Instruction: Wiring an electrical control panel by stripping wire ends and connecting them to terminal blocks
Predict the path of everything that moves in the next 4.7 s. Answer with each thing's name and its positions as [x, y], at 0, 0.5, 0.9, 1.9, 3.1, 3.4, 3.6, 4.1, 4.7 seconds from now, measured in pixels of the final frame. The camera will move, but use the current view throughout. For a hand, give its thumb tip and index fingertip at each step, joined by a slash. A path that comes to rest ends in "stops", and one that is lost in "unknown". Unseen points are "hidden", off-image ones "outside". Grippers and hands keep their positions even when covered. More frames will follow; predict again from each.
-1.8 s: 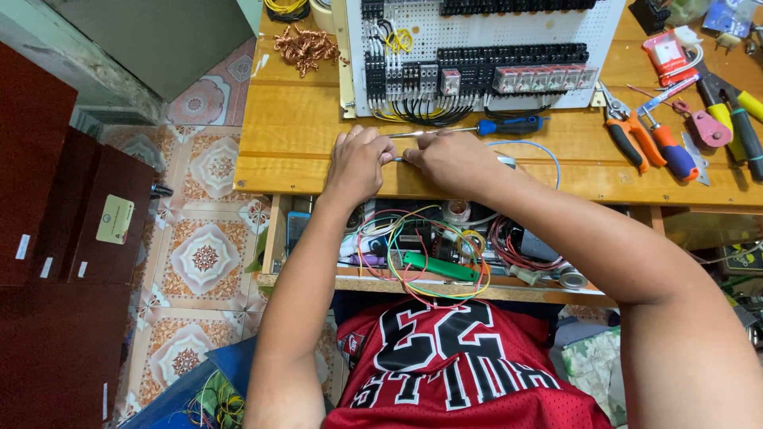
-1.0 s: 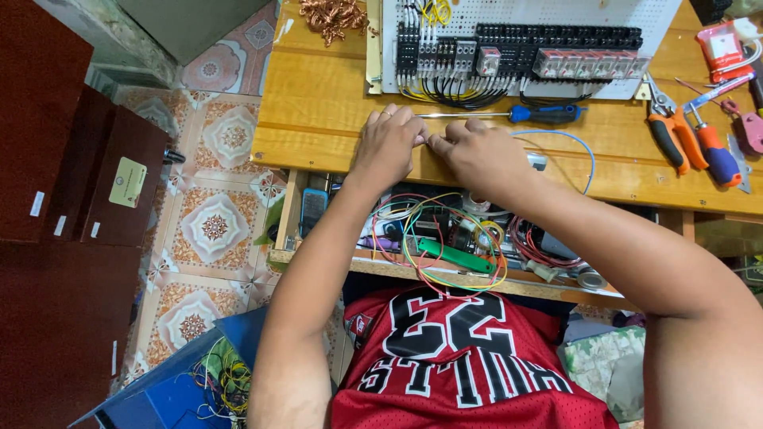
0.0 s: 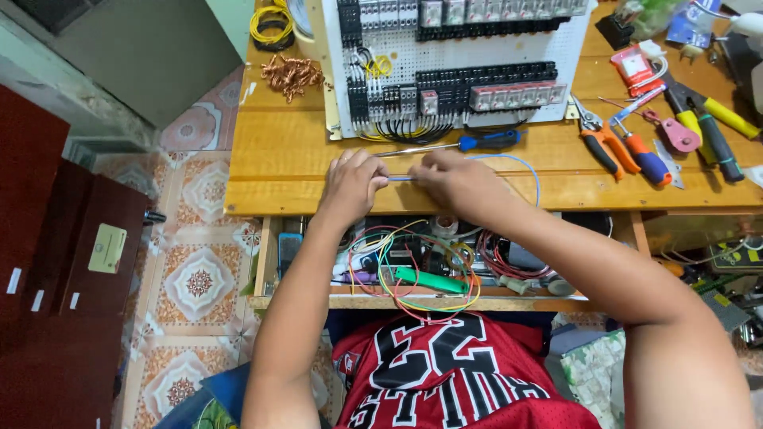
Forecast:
blue insulated wire: [527, 166] [532, 164] [544, 171] [488, 189] [457, 194] [470, 203] [471, 201] [459, 207] [453, 232]
silver and black utility knife: [477, 181] [560, 157] [576, 171] [588, 183] stops
left hand: [387, 181]/[381, 178] [386, 160]/[385, 162] [422, 134]/[407, 107] [475, 164]/[480, 160] [455, 154]/[461, 155] [454, 152]/[460, 155] [456, 152]/[463, 153] [455, 158]/[453, 162] [381, 111]/[383, 115]
right hand: [429, 183]/[420, 177] [542, 159]/[541, 148] [535, 152]/[529, 139] [485, 158]/[486, 158] [466, 180]/[470, 185] [479, 170]/[482, 169] [484, 169]/[486, 168] [471, 177]/[475, 179] [469, 219]/[468, 219]

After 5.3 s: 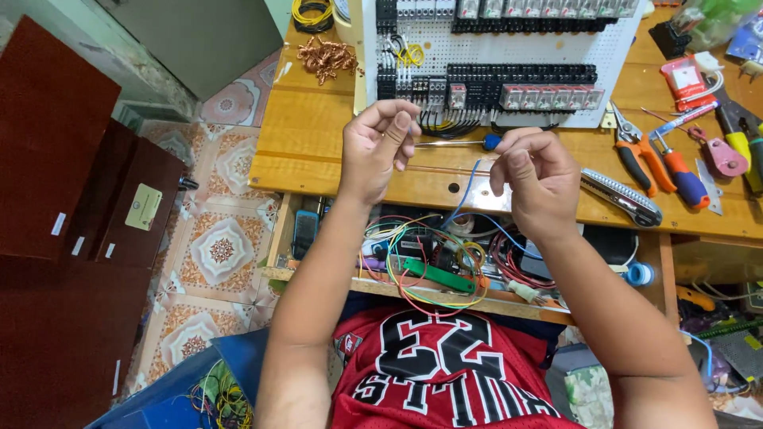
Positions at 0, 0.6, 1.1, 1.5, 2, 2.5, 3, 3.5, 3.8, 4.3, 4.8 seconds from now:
blue insulated wire: [463, 203] [464, 194] [464, 193] [473, 185] [498, 236] [503, 250] [496, 256] [478, 244] [492, 245] [488, 251] [477, 241]
left hand: [403, 111]/[411, 110] [293, 74]/[297, 72] [264, 55]/[255, 45] [481, 163]/[475, 129] [517, 161]/[518, 160] [509, 179]/[509, 165] [513, 207]/[511, 206] [502, 195]/[497, 196] [516, 201]/[505, 207] [496, 180]/[488, 188] [502, 179]/[500, 177]
right hand: [518, 150]/[512, 156] [511, 152]/[509, 160] [508, 155]/[506, 159] [519, 152]/[517, 155] [560, 144]/[554, 152] [539, 157]/[538, 174] [523, 160]/[523, 172] [516, 153]/[515, 165] [519, 142]/[511, 158] [523, 120]/[504, 135] [516, 119]/[507, 134]

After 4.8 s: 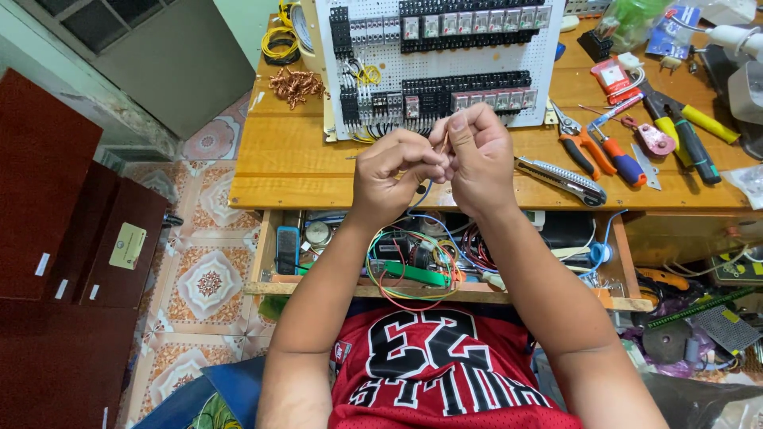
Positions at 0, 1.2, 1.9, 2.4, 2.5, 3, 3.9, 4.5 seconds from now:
blue insulated wire: [436, 220] [432, 212] [419, 168] [467, 177] [495, 171] [487, 180] [382, 174] [378, 173]
silver and black utility knife: [560, 180] [560, 180] [560, 180] [560, 180] [560, 180] [541, 165] [397, 167] [382, 171]
left hand: [448, 161]/[445, 159] [421, 148]/[420, 134] [348, 129]/[343, 105] [372, 148]/[375, 143] [370, 151]/[373, 149] [368, 158]/[366, 158] [368, 174]/[366, 171] [366, 175]/[364, 173]
right hand: [457, 111]/[451, 125] [457, 88]/[455, 103] [456, 184]/[448, 186] [491, 198]/[485, 183] [509, 182]/[504, 166] [538, 179]/[542, 159] [398, 178]/[379, 159] [389, 178]/[379, 171]

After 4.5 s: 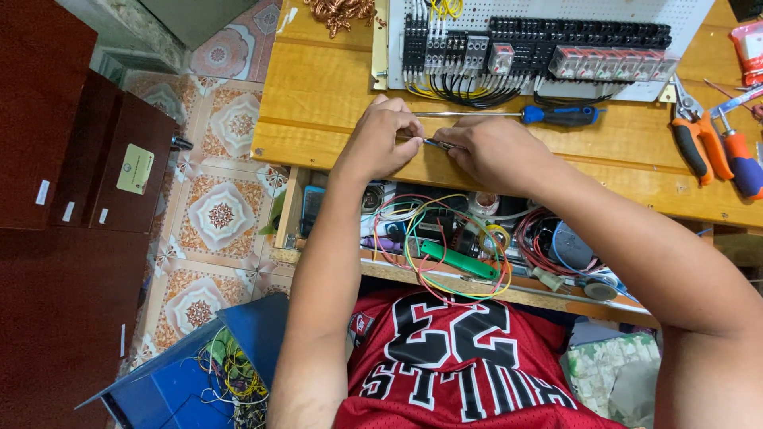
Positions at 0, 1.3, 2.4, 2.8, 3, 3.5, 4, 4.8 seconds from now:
blue insulated wire: [434, 143] [430, 143] [566, 164] [564, 163] [555, 233] [559, 233] [557, 232] [560, 224]
right hand: [451, 153]/[439, 142] [452, 155]/[452, 153] [460, 161]/[452, 157] [462, 159]/[452, 154] [460, 161]/[451, 154] [463, 155]/[453, 151] [467, 156]/[454, 149] [472, 156]/[457, 150]

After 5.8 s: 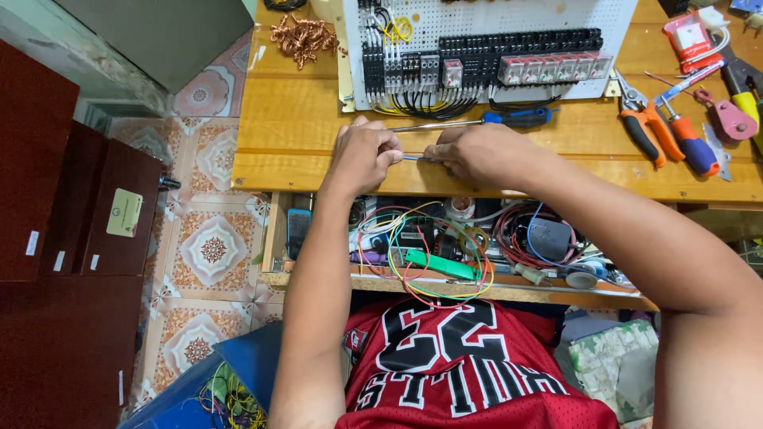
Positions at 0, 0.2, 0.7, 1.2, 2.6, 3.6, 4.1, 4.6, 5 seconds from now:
silver and black utility knife: [507, 189] [509, 190] [509, 190] [511, 190] [522, 189] hidden hidden hidden hidden
left hand: [400, 156]/[397, 158] [400, 156]/[397, 158] [400, 156]/[397, 158] [401, 156]/[398, 158] [418, 158]/[421, 160] [416, 155]/[417, 160] [418, 156]/[418, 161] [436, 158]/[435, 161] [436, 156]/[434, 160]
right hand: [448, 167]/[434, 163] [448, 168]/[433, 164] [452, 167]/[436, 163] [453, 166]/[441, 163] [455, 166]/[445, 163] [466, 167]/[451, 161] [473, 167]/[456, 161] [474, 164]/[458, 160] [481, 164]/[465, 159]

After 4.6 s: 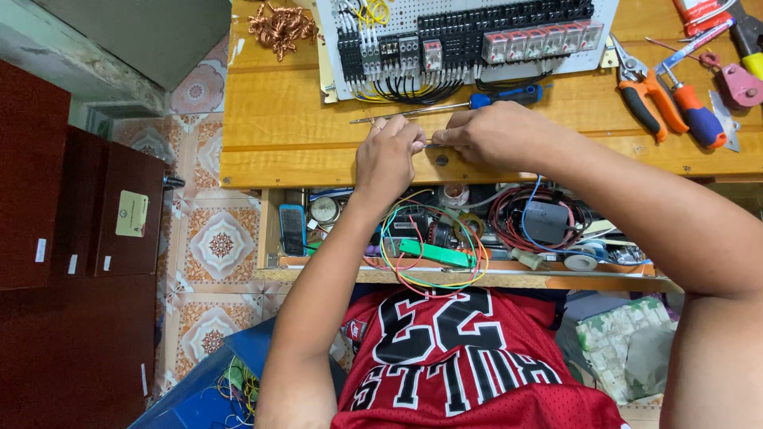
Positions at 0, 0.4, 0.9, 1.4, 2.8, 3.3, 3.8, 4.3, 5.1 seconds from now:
blue insulated wire: [529, 198] [531, 197] [534, 201] [534, 165] [504, 182] [597, 183] [588, 195] [541, 259] [521, 250]
silver and black utility knife: hidden hidden hidden [517, 123] [636, 206] stops
left hand: [421, 144]/[420, 147] [421, 143]/[420, 147] [422, 142]/[421, 146] [426, 139]/[417, 141] [501, 150]/[488, 127] [479, 140]/[478, 148] [464, 124]/[462, 135] [451, 164]/[451, 185] [473, 198]/[468, 214]
right hand: [461, 149]/[445, 145] [468, 148]/[452, 144] [472, 150]/[456, 142] [513, 129]/[500, 110] [517, 122]/[511, 132] [503, 145]/[499, 152] [480, 184]/[479, 189] [494, 176]/[494, 176] [498, 90]/[484, 118]

